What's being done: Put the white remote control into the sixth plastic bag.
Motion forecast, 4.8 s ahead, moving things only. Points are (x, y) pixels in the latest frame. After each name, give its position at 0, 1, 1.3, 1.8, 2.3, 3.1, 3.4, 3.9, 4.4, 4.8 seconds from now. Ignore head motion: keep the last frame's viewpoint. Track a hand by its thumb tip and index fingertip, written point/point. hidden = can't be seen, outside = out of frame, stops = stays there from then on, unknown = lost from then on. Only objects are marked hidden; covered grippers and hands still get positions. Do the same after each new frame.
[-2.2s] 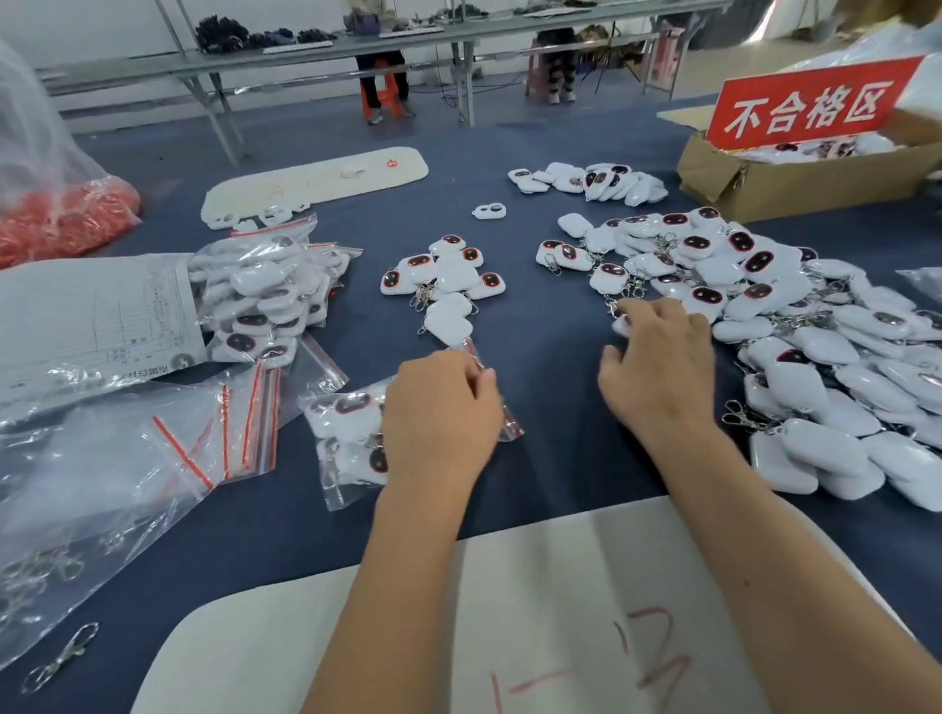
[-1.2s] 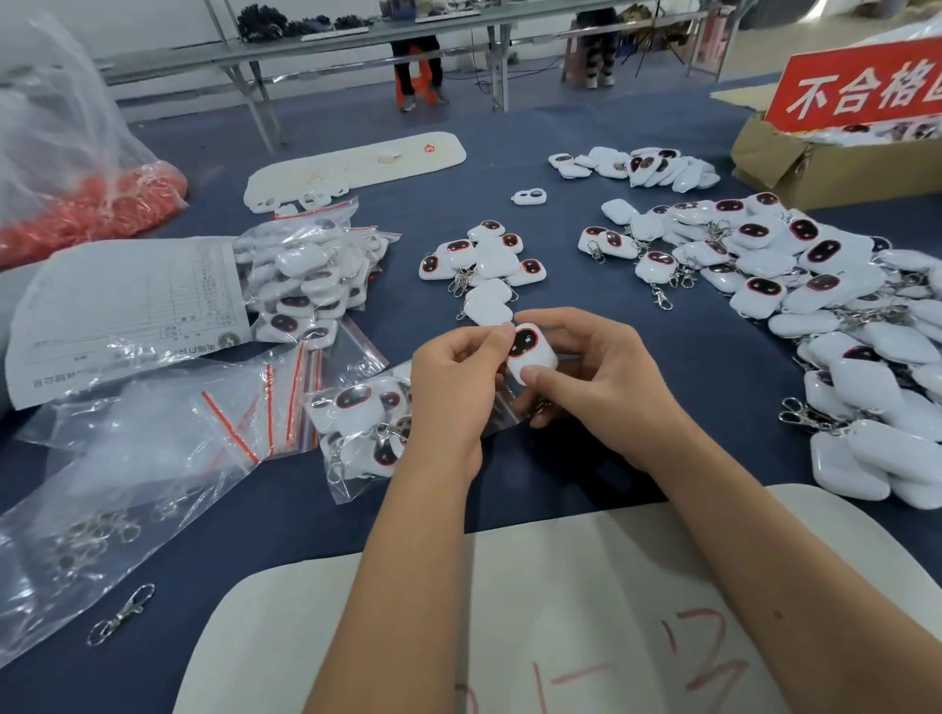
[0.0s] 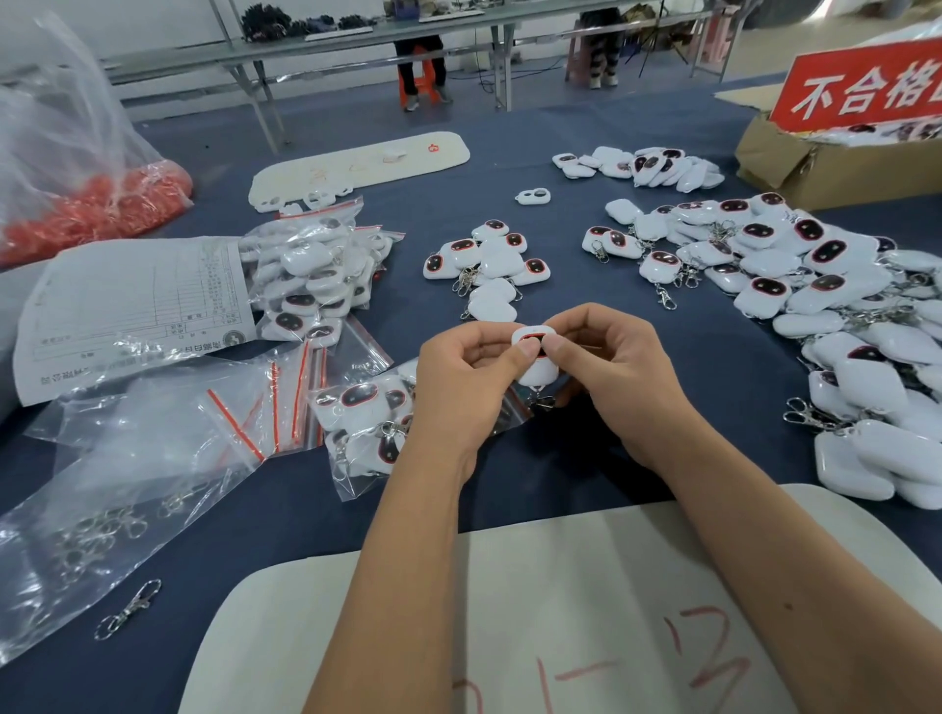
white keychain remote control: (534, 355) (538, 357) (532, 350) (540, 337) (549, 326) (534, 333) (520, 349) (489, 362) hidden hidden
clear zip bag of remotes: (389, 421) (389, 421) (389, 421) (389, 421) (384, 422) (431, 424) (431, 424) (432, 415) (437, 423) (442, 413)
left hand: (532, 344)/(530, 332) (541, 349)/(540, 338) (531, 343)/(528, 330) (472, 329)/(499, 317) (470, 371)/(496, 363) (496, 365)/(504, 351) (491, 365)/(498, 349) (486, 348)/(489, 331) (494, 350)/(504, 335) (448, 326)/(461, 330)
right hand: (548, 341)/(540, 342) (547, 345)/(539, 350) (541, 346)/(532, 341) (545, 346)/(538, 334) (554, 337)/(547, 324) (525, 347)/(529, 340) (508, 368)/(507, 372) (486, 368)/(467, 396) (487, 398)/(513, 420) (491, 383)/(480, 411)

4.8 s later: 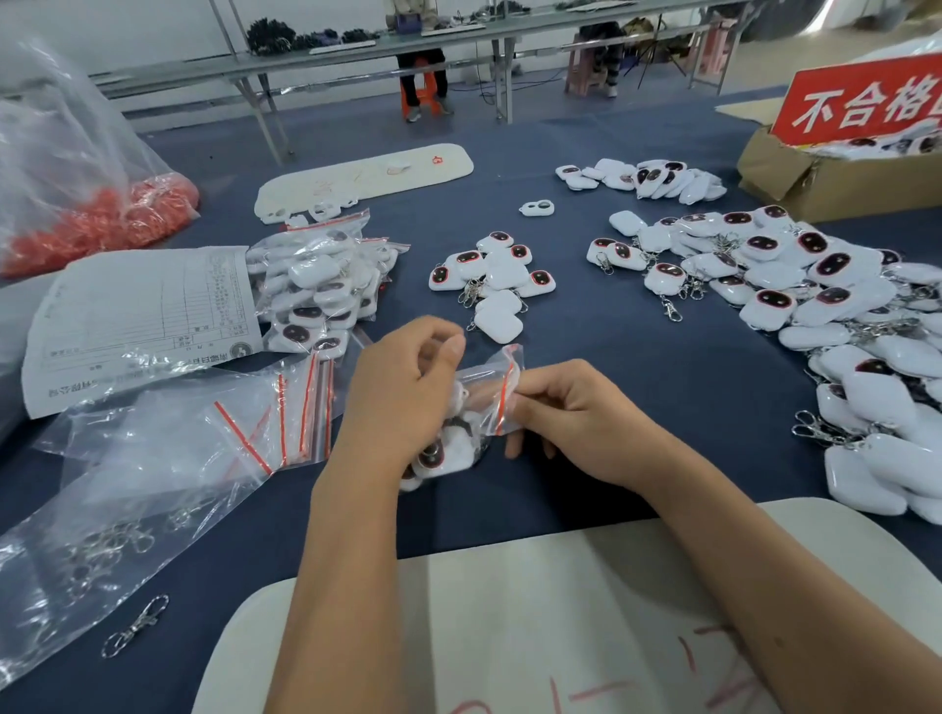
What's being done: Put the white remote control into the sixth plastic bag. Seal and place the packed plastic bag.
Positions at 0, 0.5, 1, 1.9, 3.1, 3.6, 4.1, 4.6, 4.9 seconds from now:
clear zip bag of remotes: (450, 427) (459, 447) (523, 440) (552, 494) (557, 498) (558, 493) (557, 488) (557, 480) (555, 477)
left hand: (455, 339)/(469, 343) (466, 348)/(450, 397) (557, 393)/(503, 367) (493, 406)/(486, 407) (529, 377)/(522, 392) (529, 378)/(524, 389) (516, 382)/(515, 388) (515, 381)/(512, 389) (517, 375)/(516, 378)
right hand: (499, 396)/(488, 424) (530, 375)/(521, 383) (561, 328)/(548, 325) (557, 323)/(555, 358) (533, 363)/(533, 380) (539, 363)/(539, 380) (539, 369)/(542, 384) (538, 369)/(538, 382) (539, 367)/(536, 376)

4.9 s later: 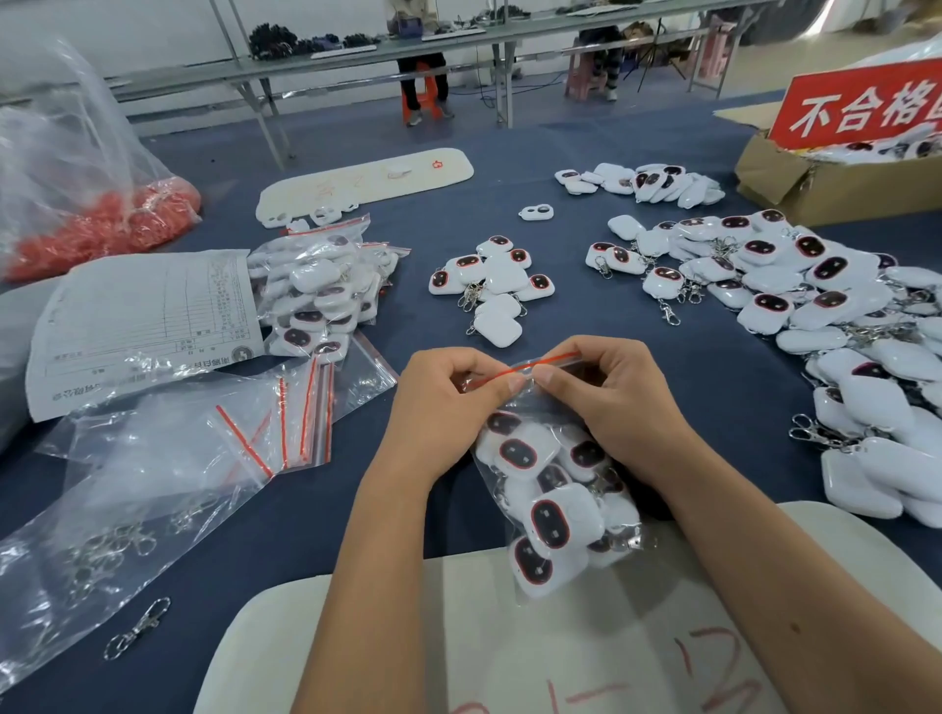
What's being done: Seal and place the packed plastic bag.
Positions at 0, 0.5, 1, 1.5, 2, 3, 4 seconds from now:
clear zip bag of remotes: (553, 480) (556, 473) (556, 471) (554, 468) (554, 470) (539, 460) (526, 442)
left hand: (516, 379)/(514, 382) (519, 376)/(519, 375) (516, 374)/(512, 373) (513, 382)/(506, 382) (501, 387)/(492, 395) (481, 368)/(485, 376) (452, 347)/(463, 357)
right hand: (537, 371)/(534, 380) (532, 374)/(530, 374) (531, 375)/(529, 377) (534, 373)/(531, 346) (527, 379)/(523, 373) (544, 369)/(543, 377) (558, 341)/(554, 353)

